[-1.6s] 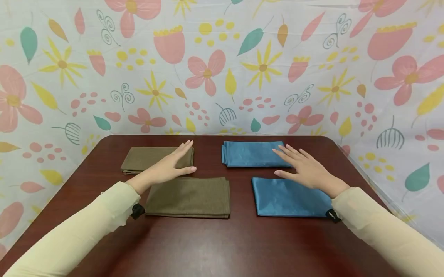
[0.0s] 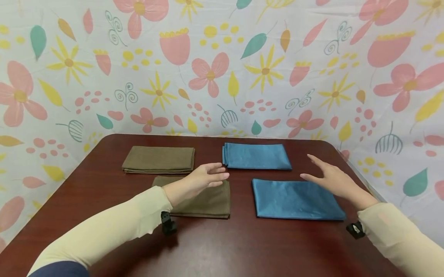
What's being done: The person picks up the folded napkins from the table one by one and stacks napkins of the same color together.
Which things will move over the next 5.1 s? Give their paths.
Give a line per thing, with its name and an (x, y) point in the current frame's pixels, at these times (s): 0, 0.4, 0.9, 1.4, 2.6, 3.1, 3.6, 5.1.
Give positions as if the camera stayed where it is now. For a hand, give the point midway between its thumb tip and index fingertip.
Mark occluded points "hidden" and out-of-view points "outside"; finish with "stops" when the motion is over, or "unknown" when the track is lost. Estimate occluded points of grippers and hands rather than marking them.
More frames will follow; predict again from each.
folded blue napkin: (296, 199) (296, 199) (296, 199) (296, 199) (296, 199) (297, 199) (297, 197) (282, 170)
left hand: (231, 169) (240, 176) (251, 183) (258, 188) (267, 192) (267, 190) (267, 191) (250, 166)
right hand: (312, 165) (322, 171) (331, 179) (334, 195) (335, 196) unknown

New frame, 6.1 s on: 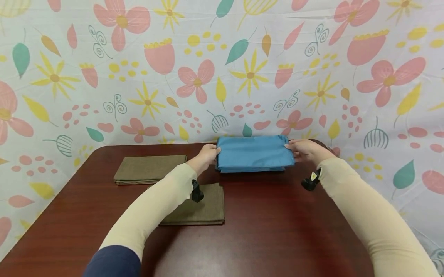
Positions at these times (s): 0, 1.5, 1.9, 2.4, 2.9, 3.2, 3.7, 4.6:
left hand: (226, 148) (224, 152) (225, 154) (225, 155) (223, 155) (223, 155) (224, 157) (215, 156)
right hand: (293, 143) (284, 150) (283, 150) (283, 150) (285, 150) (286, 150) (287, 147) (275, 147)

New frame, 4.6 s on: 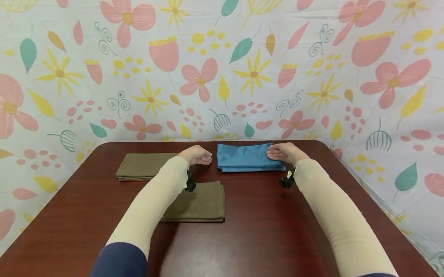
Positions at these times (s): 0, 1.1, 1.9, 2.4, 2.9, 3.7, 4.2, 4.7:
left hand: (217, 154) (192, 146) (165, 150) (146, 149) (135, 155) (131, 163) (131, 165) unknown
right hand: (277, 147) (257, 145) (242, 143) (233, 143) (225, 146) (216, 148) (208, 153) (202, 156)

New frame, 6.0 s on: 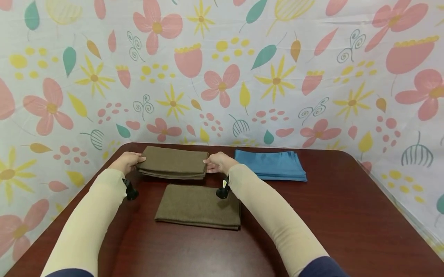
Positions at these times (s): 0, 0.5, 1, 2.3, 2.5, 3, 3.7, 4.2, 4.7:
folded olive napkin: (173, 163) (177, 157) (179, 155) (189, 158) (190, 159) (193, 163) (197, 169) (198, 177) (197, 189)
left hand: (150, 156) (154, 152) (153, 151) (165, 154) (165, 153) (165, 156) (167, 161) (167, 168) (167, 182)
right hand: (213, 160) (217, 154) (221, 152) (233, 154) (234, 156) (239, 158) (246, 167) (249, 176) (249, 188)

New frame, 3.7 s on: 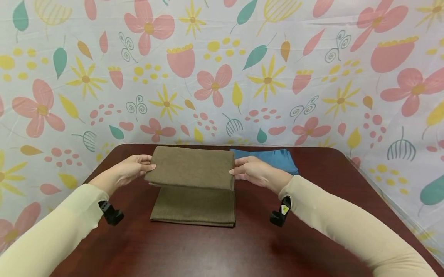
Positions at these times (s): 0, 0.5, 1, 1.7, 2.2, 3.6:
folded olive napkin: (191, 168) (192, 176) (193, 188) (195, 199) stops
left hand: (161, 161) (161, 168) (162, 181) (166, 192) (166, 194) (160, 195)
right hand: (240, 165) (243, 173) (243, 185) (242, 196) (242, 199) (248, 196)

